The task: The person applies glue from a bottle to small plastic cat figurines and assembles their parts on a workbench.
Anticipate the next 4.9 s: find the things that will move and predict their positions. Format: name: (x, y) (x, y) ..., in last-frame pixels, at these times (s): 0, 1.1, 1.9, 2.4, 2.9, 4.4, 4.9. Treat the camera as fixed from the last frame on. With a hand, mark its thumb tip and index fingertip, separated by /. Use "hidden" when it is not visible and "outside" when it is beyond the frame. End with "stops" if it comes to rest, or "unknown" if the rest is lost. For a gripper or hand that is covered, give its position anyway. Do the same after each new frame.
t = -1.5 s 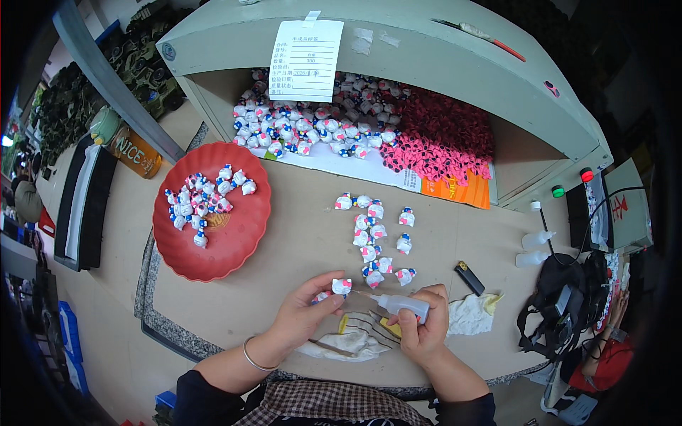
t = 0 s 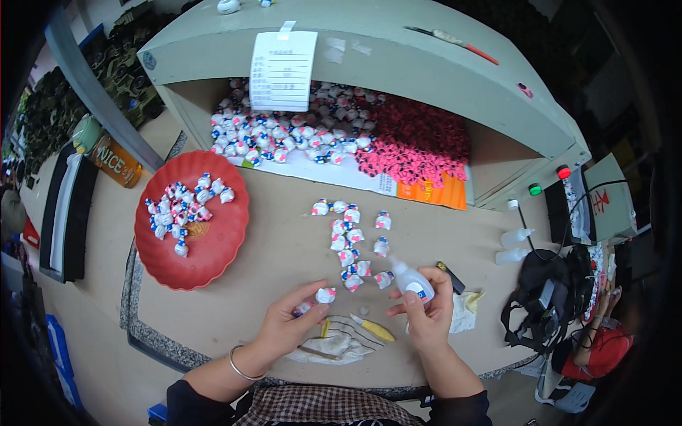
clear plastic glue bottle: (412, 282) (424, 272) (370, 306) (367, 307) (364, 312) (417, 302) (389, 307)
white cat figurine: (353, 281) (353, 281) (353, 281) (353, 281) (353, 281) (328, 294) (321, 290)
tiny pink sunglasses: hidden (388, 269) (339, 304) (337, 302) (334, 301) hidden hidden
left hand: (325, 310)/(327, 283) (326, 310)/(329, 286) (330, 313)/(334, 291) (326, 308)/(335, 292) (319, 304)/(327, 286) (316, 298)/(327, 281) (313, 296)/(322, 275)
right hand: (408, 290)/(418, 278) (394, 273)/(394, 270) (346, 308)/(353, 301) (340, 310)/(342, 296) (340, 311)/(343, 296) (418, 313)/(419, 290) (389, 309)/(395, 296)

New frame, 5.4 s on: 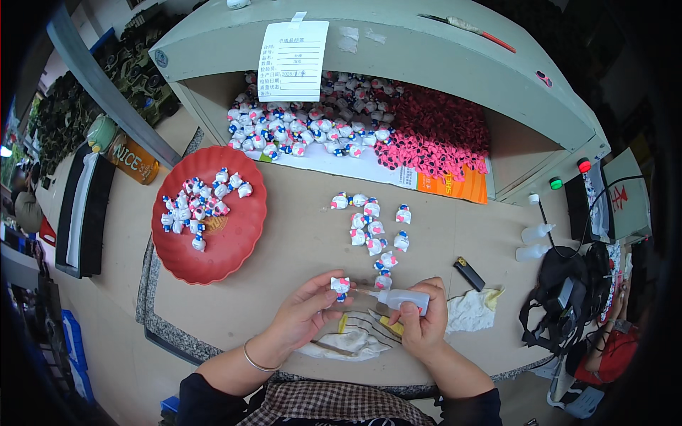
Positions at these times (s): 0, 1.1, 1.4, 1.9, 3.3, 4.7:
clear plastic glue bottle: hidden (404, 307) (406, 307) (401, 306) (390, 165) (386, 302)
white cat figurine: (340, 286) (341, 288) (344, 288) (349, 289) (346, 290) (351, 297)
tiny pink sunglasses: hidden hidden hidden hidden (380, 155) (356, 299)
left hand: (330, 291)/(340, 272) (332, 295)/(340, 274) (336, 298)/(343, 275) (344, 304)/(347, 275) (341, 303)/(343, 276) (345, 305)/(354, 287)

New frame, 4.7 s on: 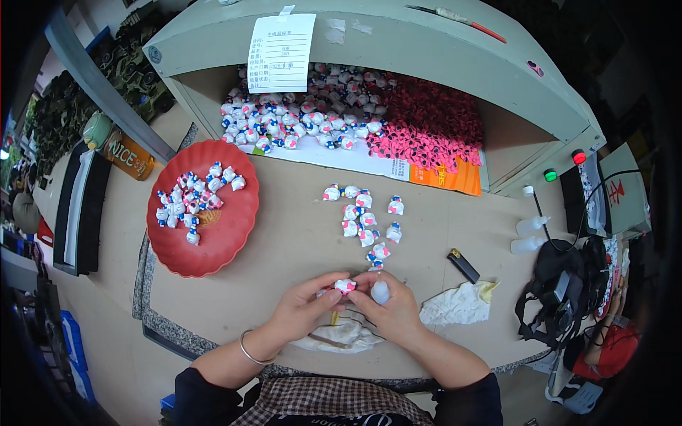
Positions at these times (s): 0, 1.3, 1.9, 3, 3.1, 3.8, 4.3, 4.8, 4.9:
clear plastic glue bottle: (379, 292) (380, 280) (409, 295) (397, 291) (397, 290) (392, 293) stops
white cat figurine: (323, 293) (342, 287) (339, 280) (331, 275) (332, 275) (336, 276) (334, 275) (340, 277) (339, 279)
left hand: (339, 294)/(347, 277) (339, 294)/(347, 264) (333, 290)/(340, 263) (328, 285)/(333, 263) (328, 286)/(333, 263) (330, 285)/(337, 264) (330, 288)/(333, 263) (336, 291)/(339, 267) (336, 292)/(339, 267)
right hand: (351, 295)/(358, 283) (369, 289)/(375, 254) (409, 302)/(413, 284) (392, 294)/(402, 279) (392, 293)/(402, 279) (386, 297)/(397, 285) (391, 296)/(403, 287) (387, 296)/(397, 288) (387, 297)/(398, 288)

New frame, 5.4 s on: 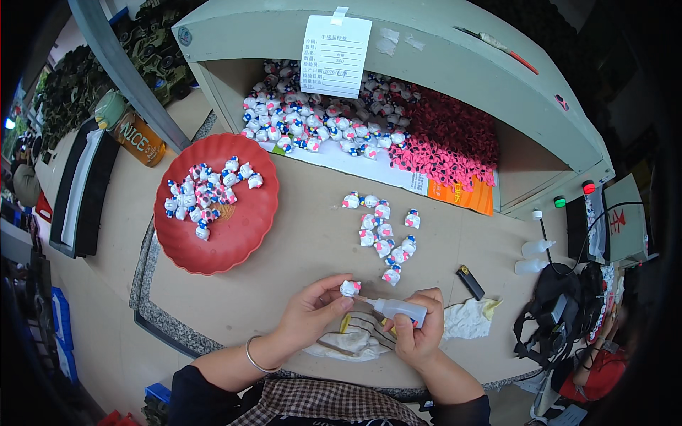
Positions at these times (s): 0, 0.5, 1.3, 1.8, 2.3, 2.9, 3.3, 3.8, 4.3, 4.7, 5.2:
clear plastic glue bottle: (402, 311) (421, 304) (430, 184) (438, 194) (452, 210) (406, 306) (392, 304) (386, 305) (383, 312) (450, 272) (458, 269)
white cat figurine: (351, 289) (351, 288) (348, 289) (352, 290) (354, 292) (358, 294) (358, 296) (356, 295) (331, 273) (220, 240) (220, 240)
white cat figurine: (392, 276) (392, 276) (392, 276) (392, 276) (392, 276) (392, 276) (392, 276) (392, 276) (392, 276) (392, 276) (377, 289)
tiny pink sunglasses: hidden hidden hidden hidden (435, 203) (368, 304) (359, 301) (357, 297) (329, 275) (296, 266) (255, 252)
left hand: (348, 303)/(351, 277) (349, 303)/(350, 277) (343, 302)/(346, 277) (345, 303)/(349, 278) (344, 303)/(348, 279) (350, 308)/(354, 282) (351, 310)/(356, 285) (346, 302)/(354, 283) (321, 285)/(330, 263) (353, 285)/(350, 254) (398, 274)/(395, 258)
right hand: (394, 314)/(407, 303) (416, 306)/(426, 293) (436, 186)/(436, 172) (438, 194)/(437, 179) (438, 215)/(442, 206) (377, 308)/(382, 302) (364, 306)/(374, 299) (359, 304)/(363, 292) (362, 306)/(368, 290) (435, 271)/(443, 250) (445, 266)/(454, 245)

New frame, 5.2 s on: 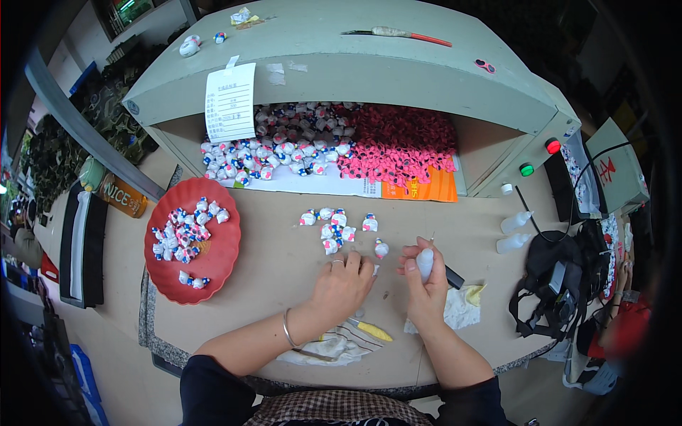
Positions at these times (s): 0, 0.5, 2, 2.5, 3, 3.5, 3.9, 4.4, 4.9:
clear plastic glue bottle: (424, 263) (362, 309) (377, 305) (382, 304) (389, 300) (379, 310) (377, 309) (373, 311) (372, 314)
white cat figurine: (345, 295) (334, 309) (313, 299) stops
tiny pink sunglasses: (231, 279) (197, 271) stops
left hand: (369, 278)/(361, 264) (337, 311)/(348, 305) (310, 302)/(319, 288) stops
right hand: (409, 263)/(417, 241) (349, 311)/(347, 285) (375, 313)/(380, 294) (385, 306)/(383, 293) (394, 301)/(390, 290) (378, 313)/(384, 301) (376, 311)/(382, 299) (370, 313)/(377, 303) (366, 317)/(376, 305)

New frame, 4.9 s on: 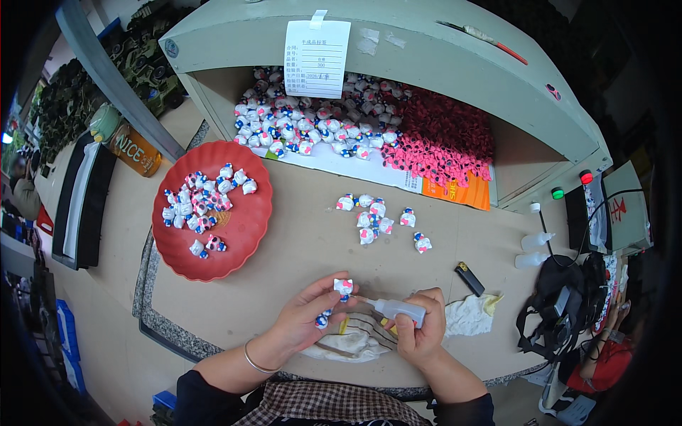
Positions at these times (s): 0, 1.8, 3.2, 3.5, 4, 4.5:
clear plastic glue bottle: (402, 311) (405, 314) (431, 292) (421, 305) (397, 311) (393, 302)
white cat figurine: (343, 286) (347, 292) (354, 294) stops
white cat figurine: (322, 321) (325, 326) (328, 327) (330, 328) stops
tiny pink sunglasses: hidden hidden (400, 291) (390, 290) (361, 305) (362, 301)
left hand: (335, 294)/(344, 275) (340, 303)/(345, 279) (346, 305)/(352, 282) (347, 306)/(353, 282) (350, 310)/(356, 285) (350, 313)/(358, 289)
right hand: (394, 314)/(407, 303) (398, 316)/(409, 306) (403, 296)/(402, 287) (398, 296)/(400, 290) (369, 311)/(371, 307) (367, 304)/(370, 294)

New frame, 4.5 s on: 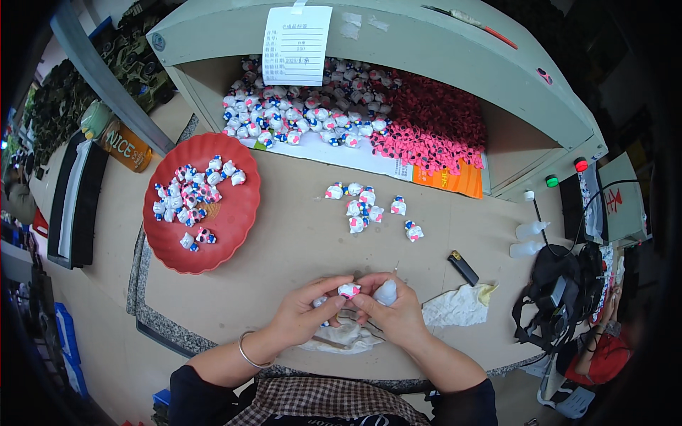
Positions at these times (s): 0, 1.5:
clear plastic glue bottle: (385, 293) (395, 246)
white cat figurine: (348, 290) (220, 210)
white cat figurine: (325, 322) (290, 298)
white cat figurine: (319, 301) (296, 281)
white cat figurine: (413, 231) (377, 236)
left hand: (341, 304)/(349, 280) (289, 261)/(305, 252)
right hand: (358, 296)/(361, 286) (391, 246)/(396, 232)

